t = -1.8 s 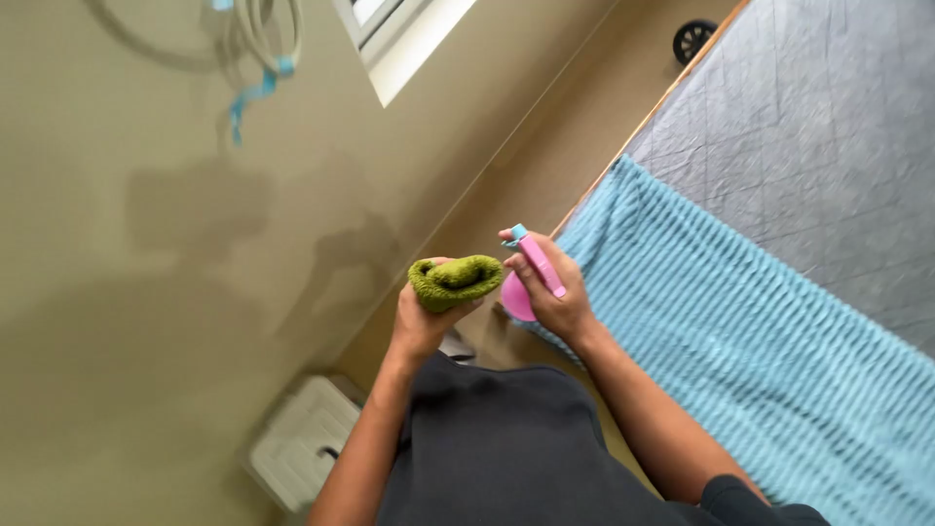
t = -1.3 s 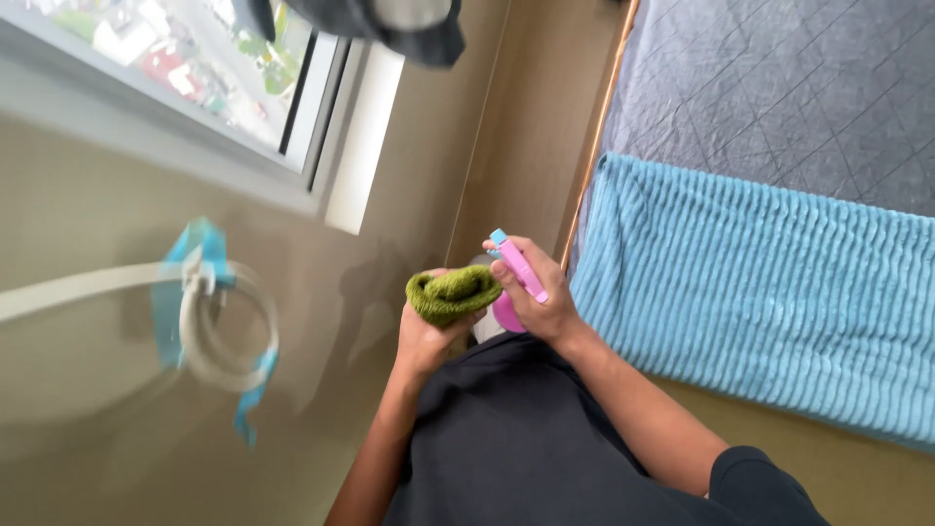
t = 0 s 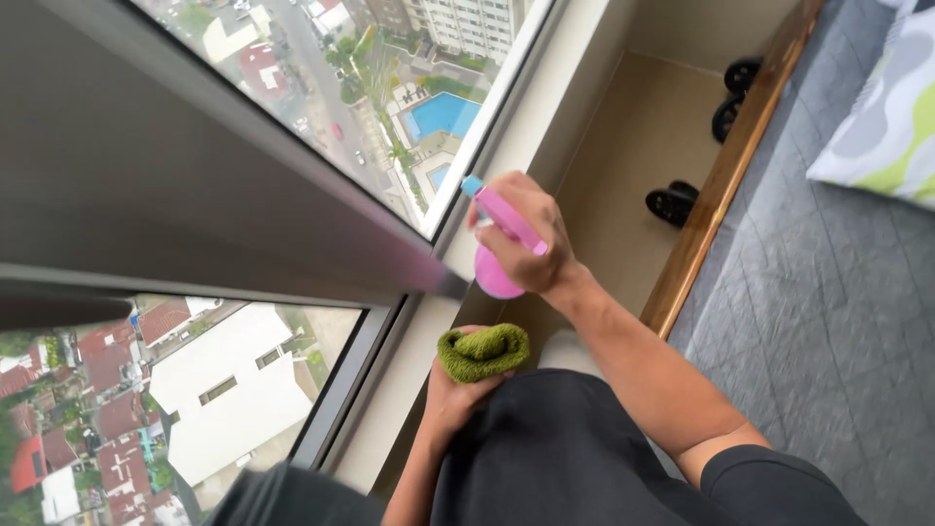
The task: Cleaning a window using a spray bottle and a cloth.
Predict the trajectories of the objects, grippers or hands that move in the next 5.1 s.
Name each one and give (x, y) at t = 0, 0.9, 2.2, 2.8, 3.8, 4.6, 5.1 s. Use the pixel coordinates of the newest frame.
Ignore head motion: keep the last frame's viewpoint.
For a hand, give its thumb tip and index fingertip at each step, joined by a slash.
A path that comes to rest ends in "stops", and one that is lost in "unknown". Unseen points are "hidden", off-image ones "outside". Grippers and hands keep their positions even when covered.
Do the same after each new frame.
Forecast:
pink spray bottle: (501, 244) (546, 203) (571, 120) (583, 123) (569, 156) (514, 301) (438, 296)
green cloth: (484, 351) (534, 263) (510, 129) (510, 129) (510, 129) (493, 154) (499, 121)
left hand: (508, 373)/(490, 333) (567, 265)/(529, 254) (548, 77)/(546, 88) (567, 38)/(552, 35) (608, 135)/(540, 94) (549, 228)/(497, 232) (466, 239)/(429, 246)
right hand: (490, 228)/(473, 213) (551, 173)/(528, 168) (581, 67)/(561, 55) (588, 60)/(568, 37) (559, 99)/(555, 98) (507, 186)/(484, 153) (513, 129)/(502, 108)

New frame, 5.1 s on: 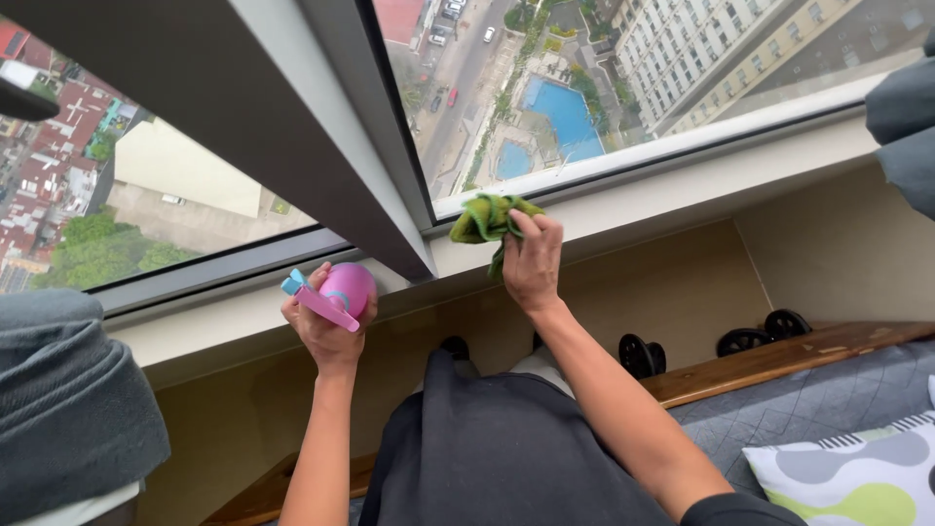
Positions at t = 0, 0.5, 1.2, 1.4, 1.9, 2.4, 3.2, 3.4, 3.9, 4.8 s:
pink spray bottle: (336, 295) (359, 272) (377, 275) stops
green cloth: (491, 221) (640, 124) (451, 210) (634, 135) (614, 114) (633, 70) outside outside outside outside
left hand: (374, 290)/(329, 272) (394, 286)/(339, 260) (412, 340)/(399, 330) (455, 345)/(455, 338) (410, 232)/(346, 231) (380, 258)/(344, 258) (551, 244)/(550, 213) (596, 165)/(588, 100) (663, 68)/outside (648, 56)/outside
right hand: (505, 233)/(506, 211) (654, 130)/(682, 118) (449, 218)/(462, 194) (628, 139)/(669, 136) (607, 121)/(663, 93) (611, 63)/(688, 41) outside outside outside outside

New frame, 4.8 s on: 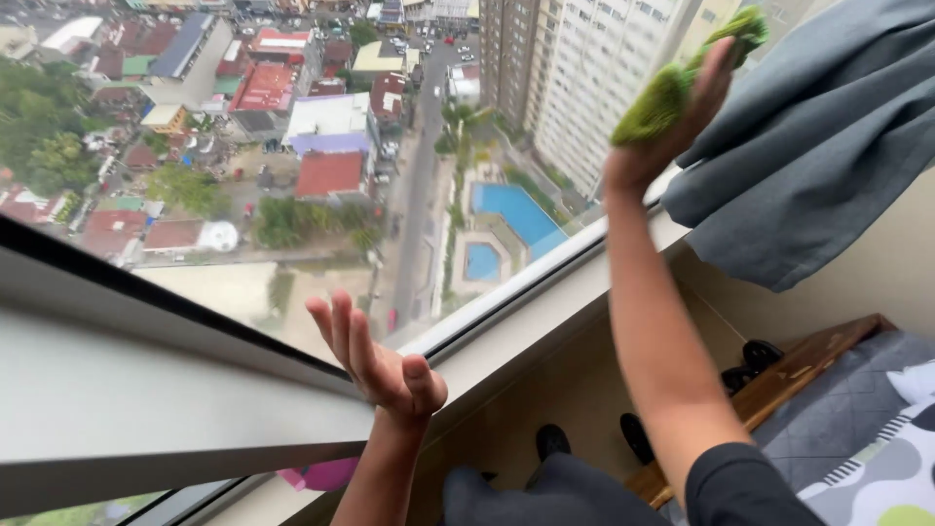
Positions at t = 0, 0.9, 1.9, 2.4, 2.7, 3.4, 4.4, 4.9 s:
pink spray bottle: (321, 475) (321, 475) outside (439, 494) (438, 491) (398, 521) outside outside
green cloth: (679, 85) (613, 234) (478, 468) (535, 444) (602, 355) (455, 358) (319, 426) (506, 336)
left hand: (408, 361)/(352, 315) (403, 463)/(388, 474) outside (441, 502)/(431, 473) (445, 499)/(429, 455) (406, 517)/(382, 470) outside outside/(352, 515)
right hand: (652, 96)/(720, 52) (566, 250)/(599, 219) (484, 445)/(471, 417) (540, 425)/(523, 393) (612, 339)/(595, 314) (442, 372)/(454, 344) (293, 450)/(289, 436) (486, 336)/(517, 314)

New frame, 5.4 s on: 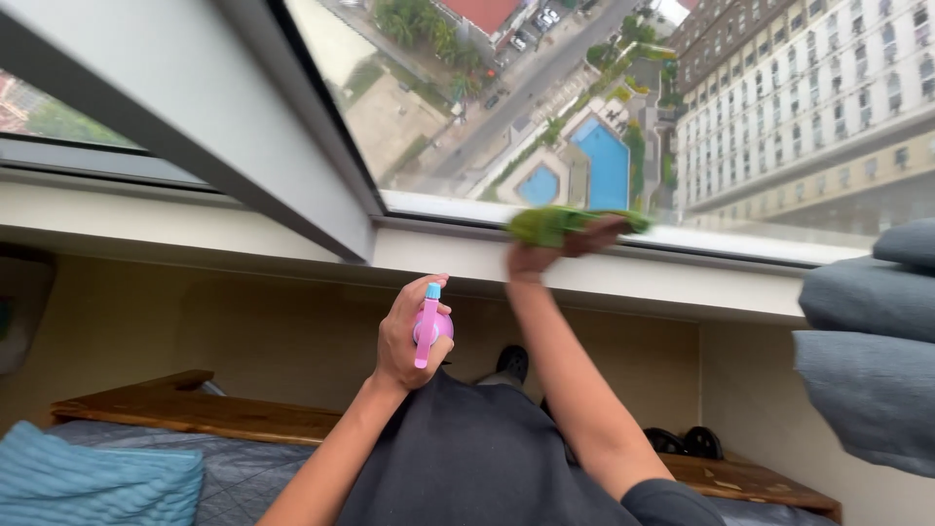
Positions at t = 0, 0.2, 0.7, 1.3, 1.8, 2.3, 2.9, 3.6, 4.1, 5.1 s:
pink spray bottle: (431, 329) (400, 336) (351, 359) (371, 342) (533, 320) (631, 273) (536, 335) (499, 327) (580, 329) (591, 277)
green cloth: (570, 224) (437, 207) (42, 38) (229, 229) hidden outside outside outside outside (768, 297)
left hand: (442, 335)/(440, 284) (409, 342)/(404, 295) (358, 366)/(355, 318) (380, 344)/(364, 293) (553, 326)/(557, 262) (688, 240)/(688, 223) (576, 295)/(555, 251) (530, 294)/(524, 252) (618, 298)/(607, 260) (628, 292)/(580, 248)
right hand: (543, 209)/(614, 220) (424, 206)/(451, 189) outside (351, 145)/(348, 87) outside outside outside outside (817, 153)/(896, 113) (664, 297)/(706, 279)

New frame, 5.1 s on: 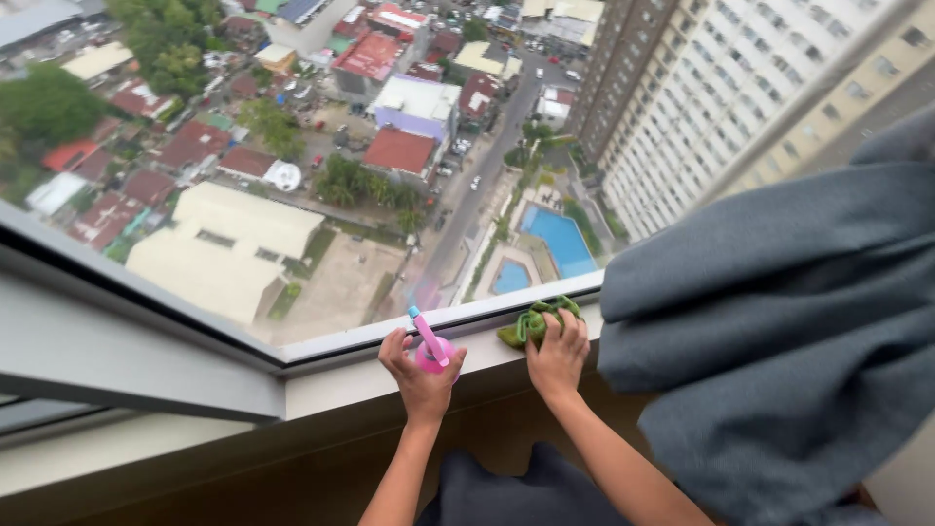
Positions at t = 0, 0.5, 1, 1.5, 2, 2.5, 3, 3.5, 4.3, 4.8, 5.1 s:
pink spray bottle: (431, 346) (414, 353) (414, 353) (414, 353) (414, 353) (414, 353) (414, 353) (414, 353) (415, 359) (452, 380) (397, 395)
green cloth: (535, 321) (533, 328) (533, 328) (533, 328) (533, 328) (533, 328) (533, 328) (533, 328) (525, 357) (638, 364) (483, 326)
knotted grey curtain: (782, 329) (782, 329) (782, 329) outside outside outside outside outside stops
left hand: (463, 349)/(403, 328) (450, 438)/(448, 429) (589, 353)/(597, 333) outside outside outside outside (511, 479)/(510, 465) (431, 361)/(399, 338) (453, 365)/(451, 358) (392, 371)/(384, 351)
right hand: (527, 339)/(548, 314) (511, 322)/(544, 282) (752, 223)/(842, 191) unknown

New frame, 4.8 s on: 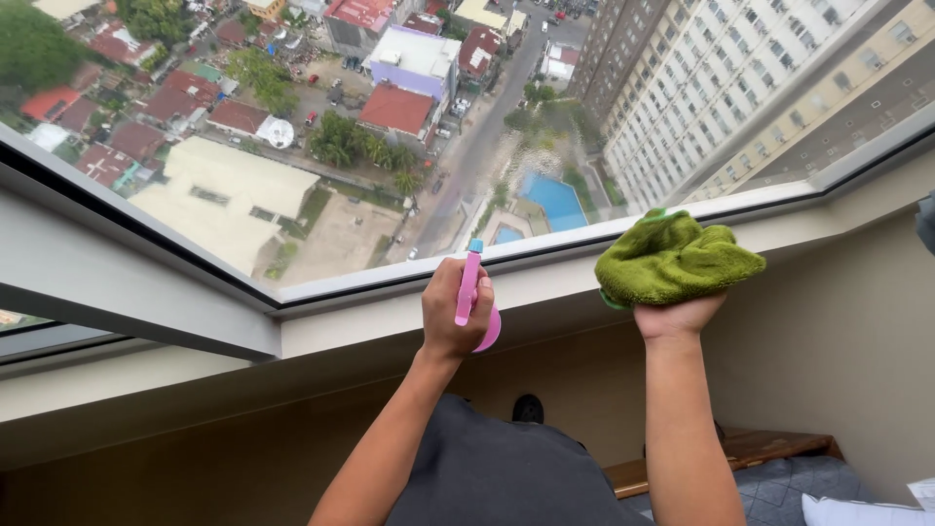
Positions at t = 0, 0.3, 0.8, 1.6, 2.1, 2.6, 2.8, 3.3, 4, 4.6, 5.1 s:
pink spray bottle: (476, 301) (422, 311) (436, 297) (648, 255) (693, 209) (675, 217) (770, 159) (839, 114) (747, 134) (680, 139) (609, 176)
green cloth: (675, 260) (529, 196) (516, 107) outside outside outside outside outside outside outside outside
left hand: (482, 279)/(481, 271) (424, 283)/(415, 264) (434, 276)/(429, 251) (656, 241)/(652, 215) (709, 200)/(707, 171) (696, 204)/(692, 173) (804, 144)/(799, 116) (880, 77)/(852, 78) (773, 99)/(763, 72) (700, 104)/(687, 81) (627, 140)/(621, 116)
right hand: (725, 243)/(688, 218) (512, 235)/(547, 192) (451, 171)/(480, 126) outside (855, 79)/outside (899, 63)/outside outside outside outside outside outside

